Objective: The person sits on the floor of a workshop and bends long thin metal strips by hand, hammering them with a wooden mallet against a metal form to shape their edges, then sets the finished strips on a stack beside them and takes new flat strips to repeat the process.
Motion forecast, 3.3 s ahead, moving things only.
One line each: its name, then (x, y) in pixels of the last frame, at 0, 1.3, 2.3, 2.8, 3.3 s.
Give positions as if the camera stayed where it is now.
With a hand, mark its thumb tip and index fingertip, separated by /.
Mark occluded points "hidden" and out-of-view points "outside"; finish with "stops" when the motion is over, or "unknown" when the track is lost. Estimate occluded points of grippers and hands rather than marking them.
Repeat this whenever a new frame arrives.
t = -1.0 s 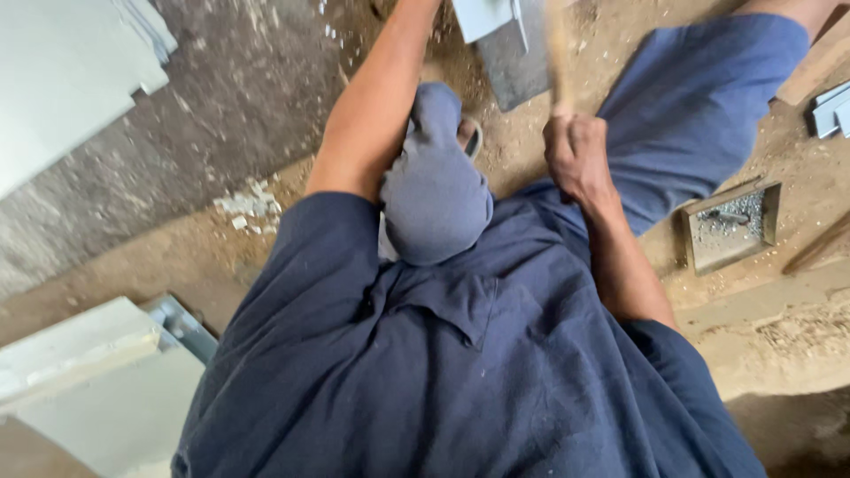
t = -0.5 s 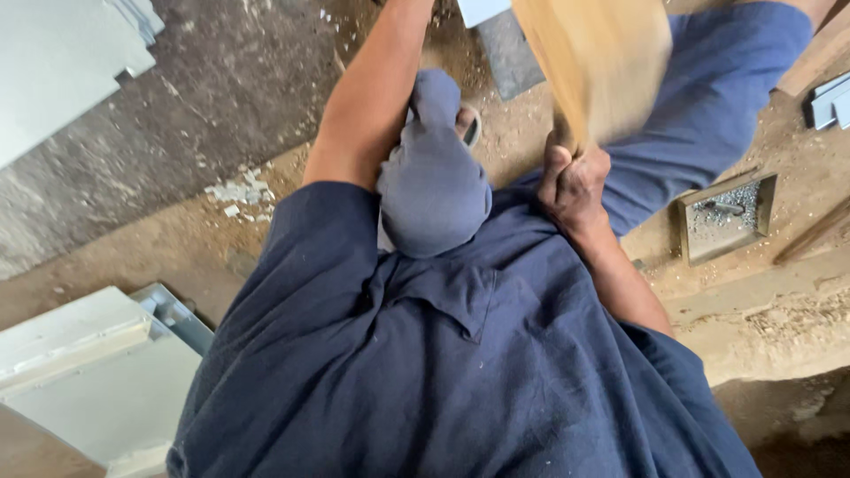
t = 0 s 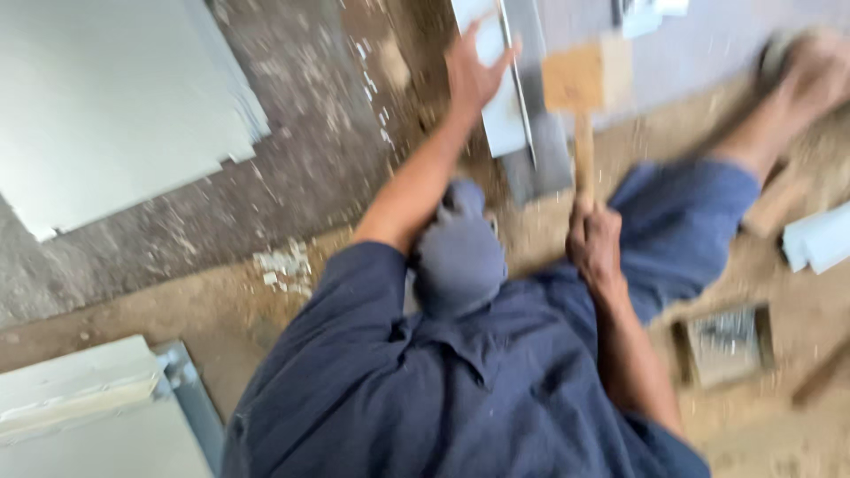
wooden mallet: (584, 112) outside outside (550, 5) outside
long metal strip with bent edge: (493, 56) (493, 99) (497, 100) (494, 93) (495, 89)
left hand: (527, 27)/outside (519, 59)/(489, 24) (524, 45)/(492, 0) (522, 67)/(499, 25) (516, 76)/(500, 32)
right hand: (577, 206)/(574, 217) (554, 81)/(554, 111) (537, 90)/(538, 121) (546, 99)/(544, 120) (526, 26)/(529, 40)

